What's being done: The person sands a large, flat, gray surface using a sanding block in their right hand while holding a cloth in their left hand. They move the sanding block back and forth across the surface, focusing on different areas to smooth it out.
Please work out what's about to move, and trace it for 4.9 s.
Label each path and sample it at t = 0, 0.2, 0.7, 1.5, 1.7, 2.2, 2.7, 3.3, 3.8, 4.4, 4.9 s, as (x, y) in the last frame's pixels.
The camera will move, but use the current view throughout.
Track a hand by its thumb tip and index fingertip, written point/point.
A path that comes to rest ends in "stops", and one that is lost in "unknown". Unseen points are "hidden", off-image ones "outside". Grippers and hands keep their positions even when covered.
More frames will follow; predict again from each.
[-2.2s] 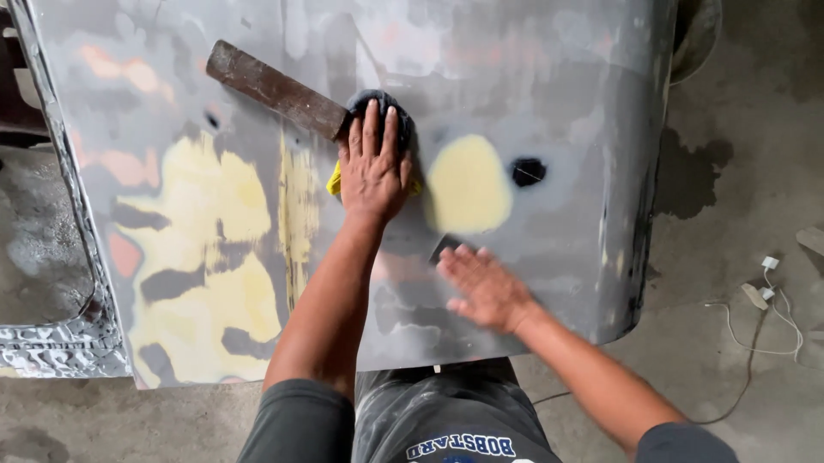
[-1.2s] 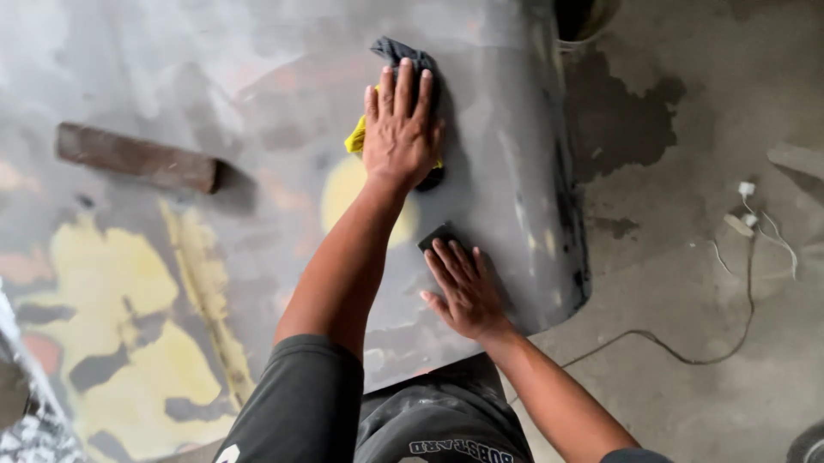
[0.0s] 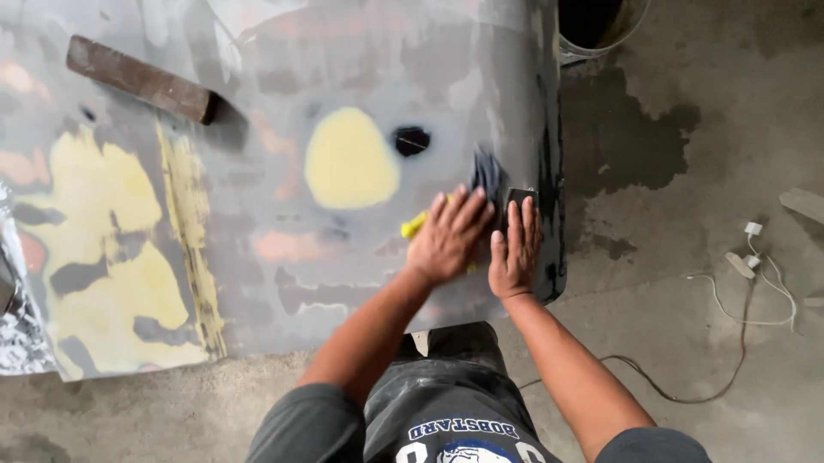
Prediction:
dark gray and yellow cloth: (463, 206) (422, 261) (335, 179) (245, 212) (244, 190) (210, 117) (210, 134) (157, 47) (189, 133) (205, 34) (218, 117)
small black sanding block: (520, 213) (518, 214) (497, 221) (339, 264) (425, 166) (333, 166) (327, 155) (258, 101) (264, 115) (299, 136) (282, 4)
long brown block: (140, 80) (140, 80) (140, 80) (140, 80) (140, 80) (148, 52) (118, 55) outside outside outside outside
left hand: (478, 247)/(487, 204) (429, 300)/(443, 261) (368, 192)/(346, 153) (275, 228)/(246, 194) (274, 213)/(246, 175) (237, 126)/(210, 84) (246, 162)/(218, 123) (183, 54)/(150, 14) (214, 157)/(188, 122) (230, 44)/outside (249, 148)/(225, 105)
right hand: (496, 233)/(515, 203) (494, 233)/(513, 203) (463, 243)/(488, 211) (338, 304)/(330, 263) (393, 198)/(408, 154) (332, 216)/(322, 167) (329, 207)/(319, 158) (268, 156)/(251, 100) (274, 165)/(255, 116) (288, 182)/(285, 134) (267, 59)/(268, 2)

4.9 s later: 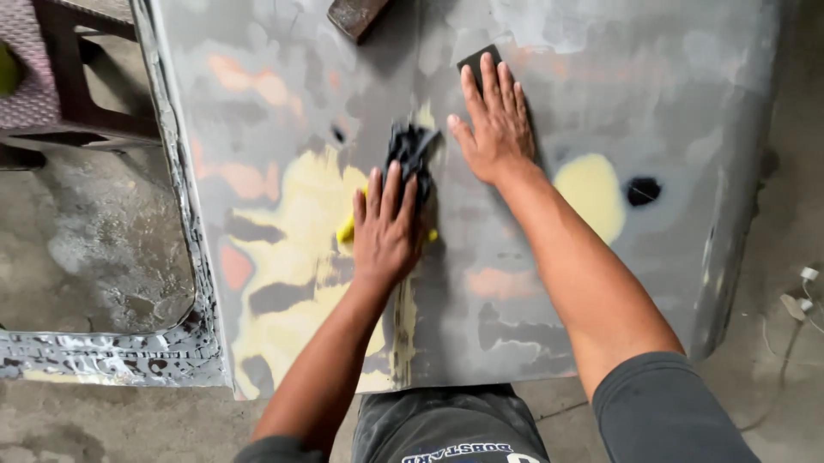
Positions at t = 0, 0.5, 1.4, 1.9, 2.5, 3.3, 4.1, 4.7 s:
dark gray and yellow cloth: (399, 183) (351, 143) (344, 141) (331, 133) stops
small black sanding block: (484, 73) (457, 122) (410, 198) (396, 140) (411, 171) (463, 91) (414, 188) (404, 213)
left hand: (425, 216)/(410, 172) (376, 166)/(358, 118) (375, 164)/(354, 113) (367, 155)/(341, 108) (363, 150)/(333, 105) (369, 155)/(340, 106) stops
right hand: (450, 124)/(467, 68) (438, 171)/(445, 116) (416, 255)/(402, 211) (391, 198)/(385, 143) (395, 224)/(397, 170) (441, 144)/(451, 88) (406, 246)/(402, 189) (403, 271)/(398, 215)

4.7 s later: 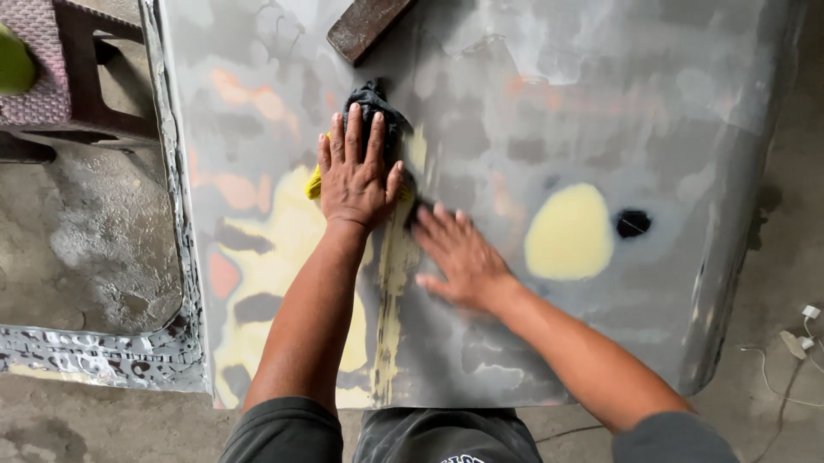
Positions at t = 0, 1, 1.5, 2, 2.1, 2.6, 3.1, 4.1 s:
small black sanding block: (426, 223) (476, 61) (449, 113) (427, 217) (436, 140) (419, 245) (422, 212) (498, 79)
left hand: (399, 165)/(377, 113) (395, 162)/(373, 110) (396, 160)/(374, 110) (394, 159)/(374, 108) (393, 160)/(375, 109) (389, 161)/(372, 107) (389, 157)/(372, 104) (384, 157)/(368, 98)
right hand: (420, 279)/(420, 224) (430, 119)/(461, 61) (418, 158)/(437, 103) (406, 269)/(418, 214) (409, 190)/(424, 133) (408, 299)/(409, 244) (399, 268)/(409, 210) (471, 131)/(488, 74)

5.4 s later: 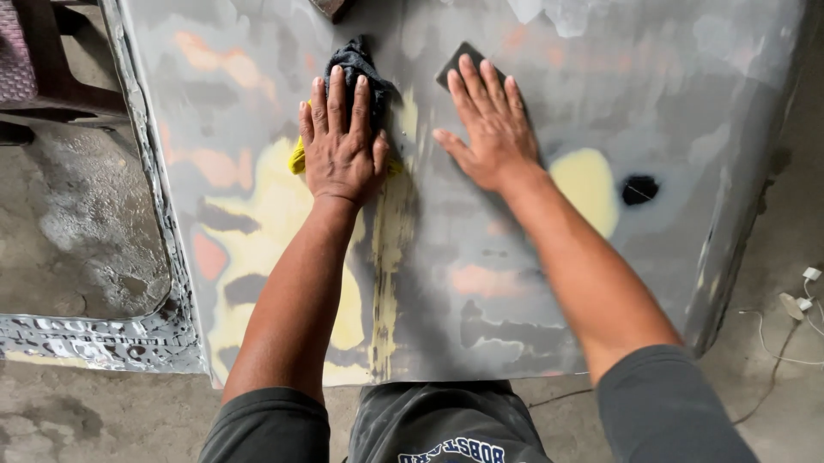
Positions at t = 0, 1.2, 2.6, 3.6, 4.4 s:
dark gray and yellow cloth: (349, 105) (350, 107) (473, 233) (440, 152) (438, 153)
small black sanding block: (469, 73) (495, 103) (656, 163) (510, 214) (569, 72)
left hand: (380, 137)/(360, 77) (382, 135)/(363, 79) (481, 253)/(498, 217) (466, 167)/(453, 123) (462, 176)/(450, 128)
right hand: (438, 132)/(454, 70) (455, 156)/(486, 97) (598, 189)/(648, 152) (497, 276)/(495, 219) (520, 130)/(548, 74)

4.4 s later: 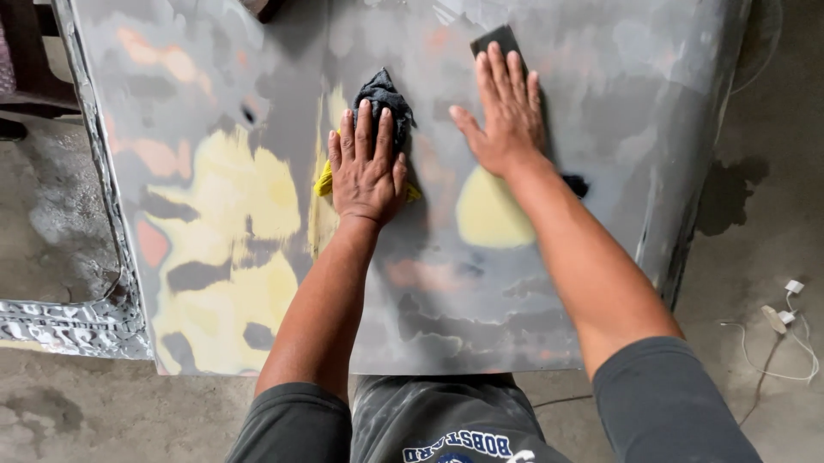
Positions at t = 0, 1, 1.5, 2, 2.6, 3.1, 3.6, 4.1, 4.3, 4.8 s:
small black sanding block: (498, 54) (569, 107) (534, 148) (492, 182) (479, 168) (435, 115) (509, 120) (608, 105) (481, 99) (598, 100)
right hand: (454, 113)/(481, 58) (520, 150)/(556, 103) (503, 200)/(521, 152) (474, 234)/(485, 184) (459, 223)/(468, 174) (402, 169)/(425, 117) (451, 150)/(494, 114) (554, 137)/(595, 104) (429, 158)/(467, 107) (533, 141)/(581, 100)

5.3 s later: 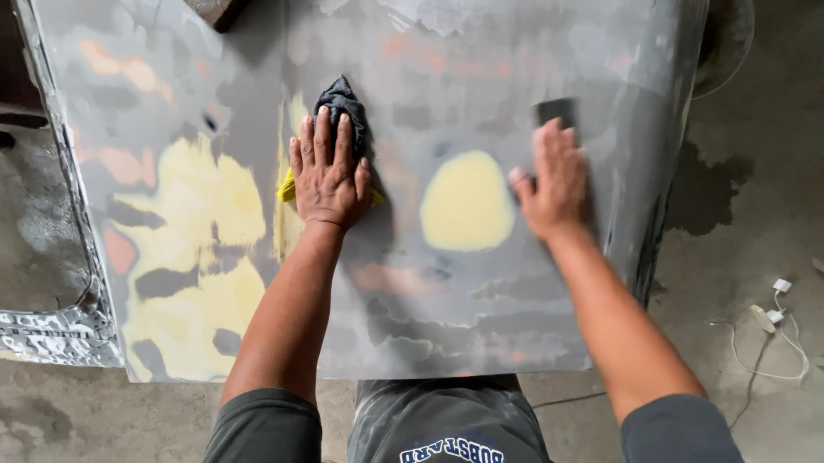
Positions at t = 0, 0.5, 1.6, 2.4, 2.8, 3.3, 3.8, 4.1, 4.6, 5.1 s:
dark gray and yellow cloth: (333, 141) (331, 144) (411, 108) (430, 126) (435, 126) (434, 126) (436, 123) (437, 121) (437, 123) (500, 150)
small black sanding block: (558, 125) (423, 199) (508, 224) (543, 203) (489, 199) (559, 115) (630, 81) (592, 231) (627, 109) (623, 143)
left hand: (361, 162)/(342, 114) (360, 163)/(341, 117) (452, 127)/(430, 77) (461, 137)/(442, 92) (464, 146)/(447, 96) (466, 146)/(449, 96) (466, 145)/(449, 96) (467, 145)/(452, 94) (469, 145)/(452, 95) (525, 193)/(527, 138)
right hand: (514, 175)/(540, 130) (414, 258)/(417, 206) (484, 280)/(502, 233) (515, 254)/(529, 212) (466, 255)/(472, 211) (511, 163)/(543, 119) (570, 130)/(611, 89) (547, 267)/(579, 229) (570, 154)/(617, 111) (588, 174)/(609, 140)

